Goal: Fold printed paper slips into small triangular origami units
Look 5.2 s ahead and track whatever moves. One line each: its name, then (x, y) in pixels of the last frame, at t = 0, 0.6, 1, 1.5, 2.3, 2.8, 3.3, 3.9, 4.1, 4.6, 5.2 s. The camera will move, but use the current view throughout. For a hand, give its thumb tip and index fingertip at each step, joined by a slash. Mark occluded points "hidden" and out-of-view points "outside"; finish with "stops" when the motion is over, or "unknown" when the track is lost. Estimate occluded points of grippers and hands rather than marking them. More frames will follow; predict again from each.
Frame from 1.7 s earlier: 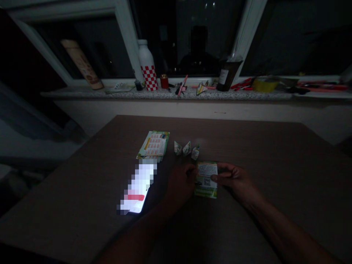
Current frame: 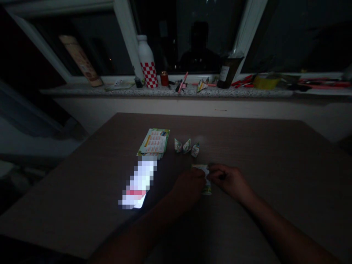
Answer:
green and white printed paper slip: (205, 180) (206, 181) (206, 181) (206, 180) (206, 181) (205, 180) (208, 174) (207, 171) (206, 173) (204, 168) (208, 171)
left hand: (202, 184)/(204, 188) (203, 184)/(206, 188) (202, 184)/(205, 185) (201, 183)/(205, 184) (201, 183)/(205, 184) (200, 185)/(206, 184) (198, 172)/(197, 170) (206, 174)/(205, 173) (204, 174)/(204, 173) (190, 165)/(190, 165) (202, 174)/(203, 174)
right hand: (210, 177)/(207, 171) (209, 166)/(207, 165) (211, 174)/(207, 166) (215, 188)/(207, 167) (214, 193)/(207, 167) (209, 183)/(207, 165) (214, 174)/(211, 169) (213, 179)/(208, 176) (213, 180)/(208, 177) (218, 177)/(213, 175) (216, 177)/(213, 172)

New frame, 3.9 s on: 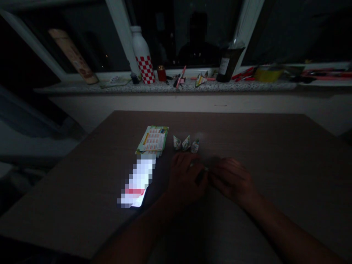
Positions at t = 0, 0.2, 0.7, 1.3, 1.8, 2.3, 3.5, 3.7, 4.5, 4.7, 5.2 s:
green and white printed paper slip: (206, 169) (205, 170) (203, 166) (207, 169) (211, 168) (210, 167) (219, 174) (214, 178) (207, 181) (207, 183) (206, 185)
left hand: (206, 172)/(204, 170) (204, 171)/(203, 170) (188, 163)/(189, 163) (201, 171)/(202, 171) (202, 173)/(202, 174) (199, 171)/(199, 171) (213, 189)/(214, 176) (212, 186)/(210, 169) (196, 174)/(194, 164) (200, 176)/(196, 166) (201, 177)/(200, 178)
right hand: (213, 176)/(208, 174) (212, 177)/(207, 175) (218, 175)/(212, 172) (216, 174)/(213, 170) (224, 166)/(224, 167) (221, 169)/(219, 160) (222, 178)/(224, 181) (218, 182)/(223, 182) (214, 171)/(212, 170) (212, 173)/(210, 175) (210, 178)/(205, 178)

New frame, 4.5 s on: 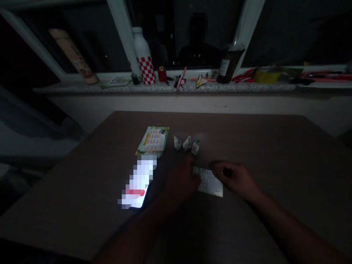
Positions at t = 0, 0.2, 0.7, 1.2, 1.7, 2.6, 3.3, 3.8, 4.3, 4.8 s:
left hand: (197, 175)/(195, 165) (201, 177)/(197, 167) (202, 177)/(201, 179) (197, 176)/(194, 179) (196, 175)/(195, 176) (205, 177)/(204, 178) (206, 176)/(203, 176) (196, 167)/(195, 162) (204, 170)/(203, 169) (211, 175)/(210, 176)
right hand: (215, 172)/(213, 171) (213, 173)/(211, 176) (211, 178)/(206, 178) (219, 177)/(217, 181) (212, 178)/(211, 175) (209, 175)/(212, 177) (209, 177)/(208, 180) (217, 169)/(216, 173) (220, 183)/(213, 170) (217, 192)/(217, 192)

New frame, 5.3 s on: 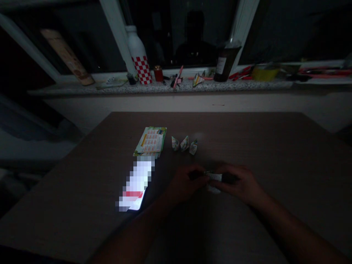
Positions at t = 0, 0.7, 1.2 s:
left hand: (209, 178)/(208, 178) (204, 172)/(205, 173) (204, 173)/(205, 174)
right hand: (212, 184)/(214, 177) (216, 175)/(214, 169) (217, 174)/(214, 172)

